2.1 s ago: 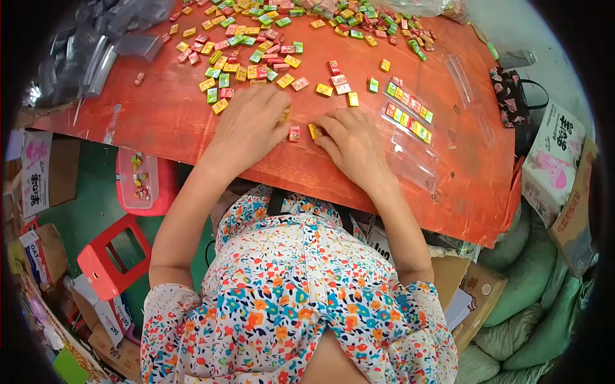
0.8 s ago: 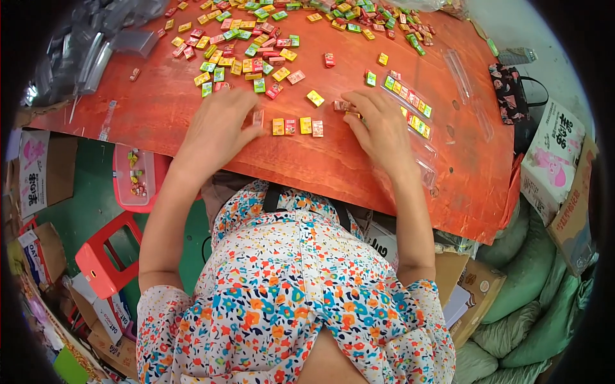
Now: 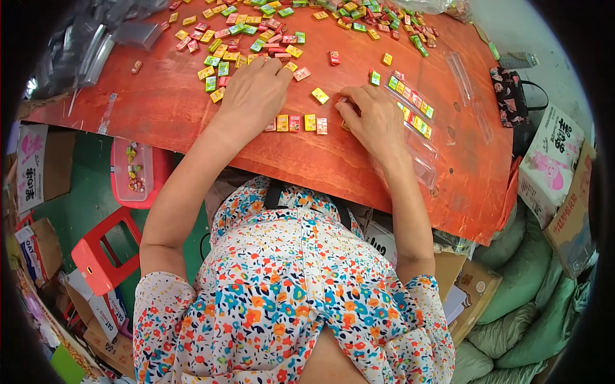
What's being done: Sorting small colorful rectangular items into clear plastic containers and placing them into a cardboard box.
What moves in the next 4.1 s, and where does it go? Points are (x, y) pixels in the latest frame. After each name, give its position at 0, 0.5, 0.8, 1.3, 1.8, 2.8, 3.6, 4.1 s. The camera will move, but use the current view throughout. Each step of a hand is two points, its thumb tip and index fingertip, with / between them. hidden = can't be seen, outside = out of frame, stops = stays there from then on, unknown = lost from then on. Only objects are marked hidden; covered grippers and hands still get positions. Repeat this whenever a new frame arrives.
clear plastic tray: (423, 149) (423, 149) (423, 149) (423, 149) (423, 149) (439, 149) (442, 154) (454, 164)
red candy box: (294, 123) (294, 123) (294, 123) (294, 122) (324, 126) hidden (401, 140) (401, 140)
yellow candy box: (283, 123) (283, 123) (283, 123) (284, 122) (315, 123) hidden (400, 138) hidden
yellow candy box: (310, 122) (310, 122) (310, 122) (304, 121) (331, 127) (415, 146) stops
pink candy box: (322, 126) (322, 126) (322, 126) (315, 124) hidden hidden (422, 150) (422, 150)
pink candy box: (343, 102) (333, 128) (333, 125) hidden hidden hidden (431, 155) (431, 155)
red candy box: (265, 103) (250, 121) (260, 121) hidden hidden hidden hidden hidden
left hand: (278, 86)/(279, 77) (257, 132)/(245, 114) (269, 134)/(261, 108) (282, 134)/(274, 112) (310, 132)/(306, 113) (378, 171)/(398, 123) (391, 133)/(396, 127) (386, 144)/(391, 134)
right hand: (342, 104)/(346, 95) (346, 126)/(350, 111) (333, 133)/(329, 108) (317, 135)/(312, 106) (336, 138)/(336, 116) (412, 167)/(427, 143) (426, 167)/(436, 150) (426, 166)/(435, 151)

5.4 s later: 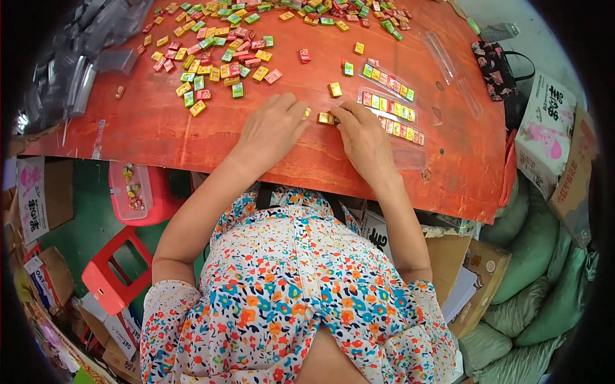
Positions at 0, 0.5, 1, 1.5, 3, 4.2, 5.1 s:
yellow candy box: (306, 113) (301, 119) (280, 113) (282, 106) (264, 116) stops
yellow candy box: (326, 118) hidden hidden hidden (273, 112) stops
red candy box: (305, 56) (305, 56) (305, 56) (305, 72) (283, 109) stops
pink candy box: (273, 76) (273, 76) (273, 76) (273, 76) (273, 76) (297, 108) (296, 107)
green candy box: (237, 90) (237, 90) (237, 90) (237, 90) (237, 90) (237, 90) (236, 128)
left hand: (302, 121)/(297, 110) (305, 128)/(297, 114) (285, 125)/(276, 112) (281, 115)/(273, 109) (268, 133)/(260, 111) (248, 120)/(238, 103) (245, 141)/(233, 121)
right hand: (340, 125)/(335, 109) (323, 127)/(321, 112) (300, 110)/(289, 95) (308, 75)/(302, 62) (286, 120)/(275, 100) (309, 99)/(300, 82) (303, 122)/(294, 95)

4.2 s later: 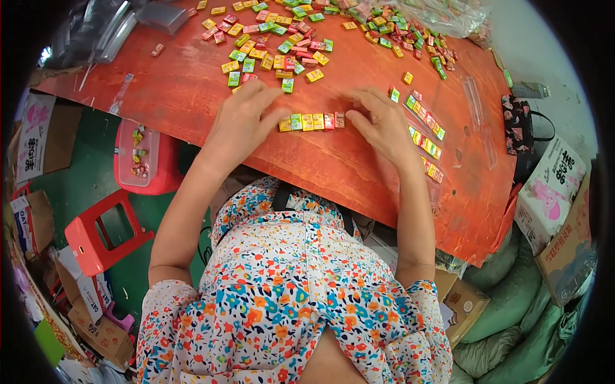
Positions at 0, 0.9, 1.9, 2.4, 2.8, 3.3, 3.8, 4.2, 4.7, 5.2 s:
yellow candy box: (307, 122) (307, 122) (307, 122) (307, 122) (307, 122) (307, 122) (307, 122) (312, 120) (374, 151) (418, 188)
yellow candy box: (318, 121) (318, 121) (318, 121) (318, 121) (318, 121) (318, 121) (318, 121) (323, 120) (382, 153) (424, 189)
green candy box: (296, 122) (296, 122) (296, 122) (296, 122) (276, 123) (286, 123) (288, 121) (290, 121) (350, 147) hidden
yellow candy box: (285, 124) (284, 123) (284, 123) (287, 122) (267, 126) (278, 125) (277, 123) (278, 123) hidden hidden
green candy box: (287, 85) (273, 123) (272, 127) hidden hidden hidden (239, 98) (192, 64) stops
red candy box: hidden hidden hidden (350, 70) (328, 91) (300, 121) (300, 121) (300, 120) (356, 147) (407, 185)
left hand: (287, 118)/(281, 97) (279, 138)/(271, 114) (279, 149)/(271, 113) (294, 132)/(288, 115) (276, 131)/(271, 116) (286, 135)/(279, 116) (253, 115)/(253, 83) (289, 138)/(282, 107) (354, 157)/(354, 138) (402, 196)/(408, 179)
right hand: (350, 113)/(346, 94) (338, 134)/(336, 105) (365, 37)/(377, 37) (354, 76)/(353, 66) (302, 127)/(297, 113) (339, 133)/(345, 96) (338, 138)/(341, 103) (333, 133)/(330, 105) (382, 163)/(385, 144) (421, 196)/(424, 177)

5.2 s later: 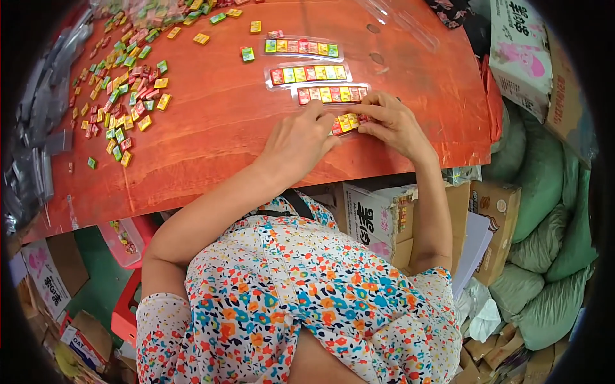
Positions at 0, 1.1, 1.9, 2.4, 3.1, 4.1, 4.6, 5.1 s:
clear plastic tray: (332, 94) (332, 94) (317, 92) (333, 100) (307, 79) hidden hidden hidden
clear plastic tray: (344, 131) (318, 137) (324, 90) (339, 97) (307, 76) (315, 41) (316, 55) (272, 72)
yellow candy box: (344, 123) (324, 133) hidden hidden hidden hidden hidden hidden
yellow candy box: (353, 120) (335, 131) hidden hidden hidden hidden hidden hidden
red candy box: (336, 126) (314, 135) hidden hidden hidden hidden hidden hidden
left hand: (334, 141)/(329, 119) (296, 180)/(293, 130) (271, 83)/(267, 79) (283, 94)/(278, 90) (278, 80)/(264, 75) (298, 36)/(284, 37) (300, 35)/(279, 37) (257, 51)/(258, 49)
right hand: (362, 127)/(350, 106) (337, 156)/(346, 116) (347, 85)/(352, 74) (352, 97)/(354, 91) (338, 74)/(345, 65) (344, 45)/(342, 47) (351, 53)/(336, 52) (315, 63)/(300, 55)

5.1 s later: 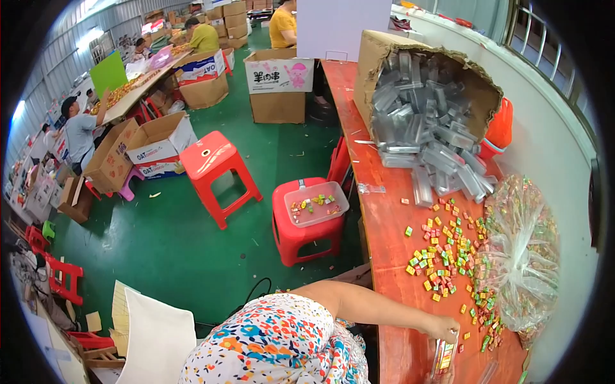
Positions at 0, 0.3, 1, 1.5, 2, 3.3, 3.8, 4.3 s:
clear plastic tray: (445, 355) (439, 381) outside outside outside hidden hidden hidden
left hand: (454, 343)/(452, 340) (445, 371)/(445, 369) outside outside unknown
right hand: (447, 373)/(448, 364) outside outside outside outside outside outside outside

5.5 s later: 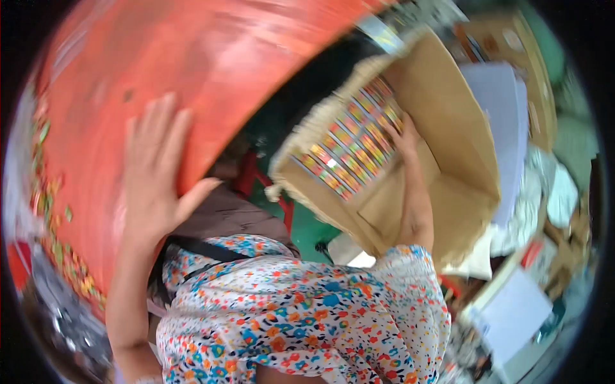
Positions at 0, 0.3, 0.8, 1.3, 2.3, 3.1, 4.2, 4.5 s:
yellow candy box: hidden hidden hidden hidden (88, 214) (102, 225) (101, 224) hidden
green candy box: hidden hidden hidden hidden hidden (99, 188) (102, 213) hidden
left hand: (211, 178)/(185, 107) (247, 170)/(219, 98) (94, 191)/(65, 191) (98, 248)/(78, 251) (103, 233)/(92, 234) (91, 227)/(82, 226) (117, 233)/(93, 229) (118, 239)/(96, 236)
right hand: (387, 125)/(405, 112) (435, 91)/(440, 83) (88, 130)/(77, 116) (57, 178)/(47, 168) (94, 204)/(81, 207) (99, 187)/(87, 179) (112, 221)/(89, 209) (107, 229)/(94, 223)

